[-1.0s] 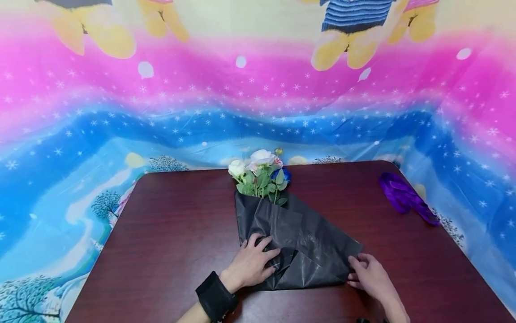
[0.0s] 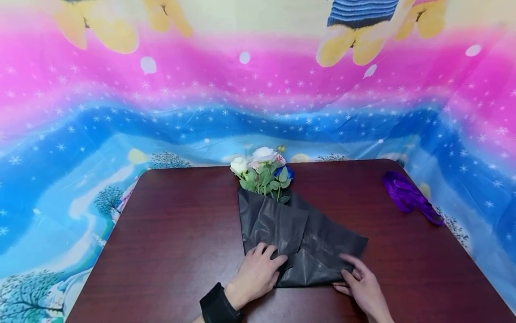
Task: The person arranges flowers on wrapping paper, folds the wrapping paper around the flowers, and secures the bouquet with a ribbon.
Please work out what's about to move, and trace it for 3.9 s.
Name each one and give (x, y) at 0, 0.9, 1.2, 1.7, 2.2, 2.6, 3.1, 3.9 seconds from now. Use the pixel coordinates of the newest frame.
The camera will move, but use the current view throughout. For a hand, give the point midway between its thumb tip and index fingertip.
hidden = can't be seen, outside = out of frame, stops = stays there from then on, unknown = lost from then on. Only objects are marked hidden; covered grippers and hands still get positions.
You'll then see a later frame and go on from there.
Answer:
flower bouquet in black wrapping paper: (274, 223) (274, 223) (268, 218) (263, 216) stops
left hand: (282, 266) (273, 269) (271, 276) (264, 278) (239, 283) (226, 261) (253, 235) (270, 248)
right hand: (343, 264) (322, 255) (286, 246) (243, 240) (231, 244) (227, 254) (226, 258) (266, 242)

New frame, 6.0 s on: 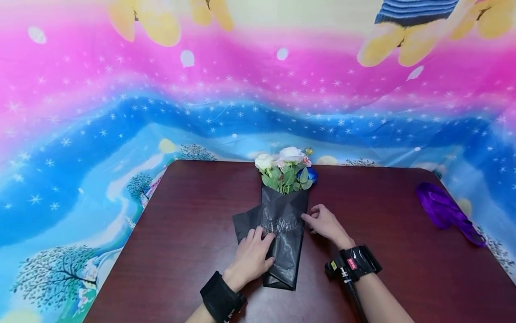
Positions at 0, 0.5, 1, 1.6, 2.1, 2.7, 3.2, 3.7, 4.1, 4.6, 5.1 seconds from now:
left hand: (275, 247) (272, 246) (269, 245) (265, 245) (262, 236) (259, 214) (267, 217) (274, 221) (278, 235) (281, 244) (269, 240)
right hand: (308, 214) (306, 223) (292, 226) (282, 223) (285, 221) (285, 222) (286, 219) stops

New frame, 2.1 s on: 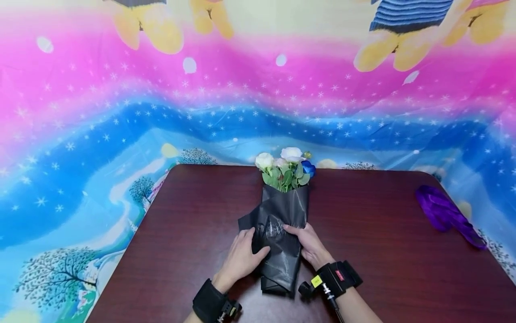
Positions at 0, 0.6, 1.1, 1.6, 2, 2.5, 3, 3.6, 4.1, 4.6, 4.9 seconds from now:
left hand: (262, 238) (259, 215) (267, 218) (273, 222) (278, 237) (281, 246) (270, 242) (279, 250) (278, 249) (278, 245) (265, 219)
right hand: (285, 224) (285, 224) (286, 221) (286, 222) (291, 220) (287, 221) (288, 219) (296, 214) (291, 231) (290, 232) (291, 227)

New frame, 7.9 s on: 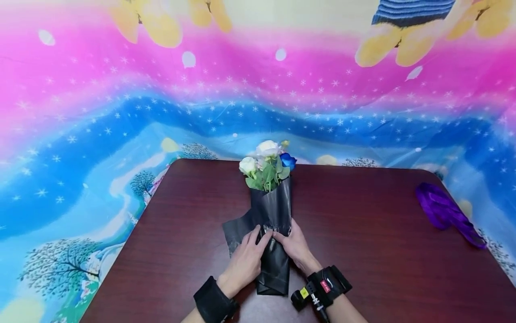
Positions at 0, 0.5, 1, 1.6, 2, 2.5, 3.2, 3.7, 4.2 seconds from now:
flower bouquet in black wrapping paper: (270, 213) (236, 213) (216, 211) stops
left hand: (263, 244) (236, 247) (217, 241) (212, 237) (225, 231) (252, 224) (281, 219) (305, 218) (319, 222)
right hand: (276, 223) (245, 222) (223, 216) (237, 216) (243, 219) (270, 216) (321, 210) (353, 213) (377, 216)

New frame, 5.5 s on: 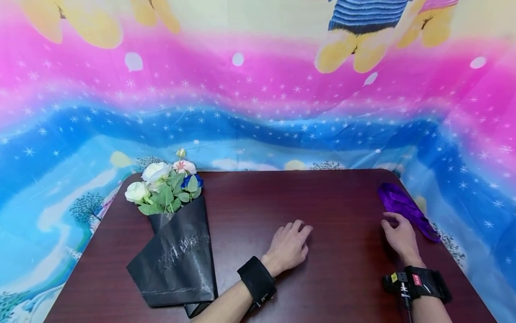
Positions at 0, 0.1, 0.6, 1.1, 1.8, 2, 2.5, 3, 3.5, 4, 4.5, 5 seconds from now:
purple ribbon: (406, 208) (406, 208) (403, 207) (401, 207) (396, 208) (391, 206) (363, 206) (325, 210) (289, 224) (267, 244) (266, 257) (269, 257)
left hand: (308, 236) (309, 236) (314, 236) (312, 237) (307, 239) (302, 238) (286, 236) (266, 234) (249, 232) (237, 230) (241, 234) (241, 235)
right hand: (385, 216) (387, 216) (397, 212) (404, 213) (404, 218) (399, 216) (379, 208) (342, 212) (306, 226) (281, 249) (276, 268) (289, 259)

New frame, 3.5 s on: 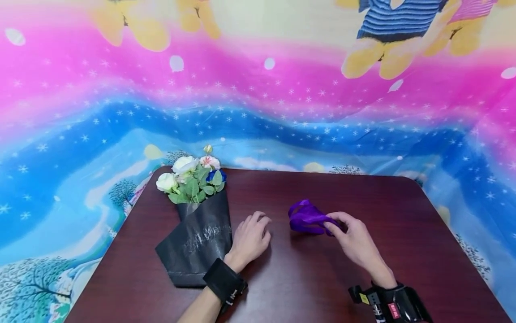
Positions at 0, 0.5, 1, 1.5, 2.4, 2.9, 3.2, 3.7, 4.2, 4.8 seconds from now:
purple ribbon: (310, 220) (287, 238) (284, 251) (288, 250) (292, 252) (292, 252) (290, 251) (289, 252) (292, 250) (296, 244)
left hand: (270, 225) (259, 223) (262, 227) (262, 227) (265, 226) (268, 227) (267, 227) (266, 229) (267, 225) (280, 221)
right hand: (326, 223) (300, 243) (294, 262) (307, 254) (324, 238) (318, 239) (310, 243) (313, 242) (311, 220) (310, 204)

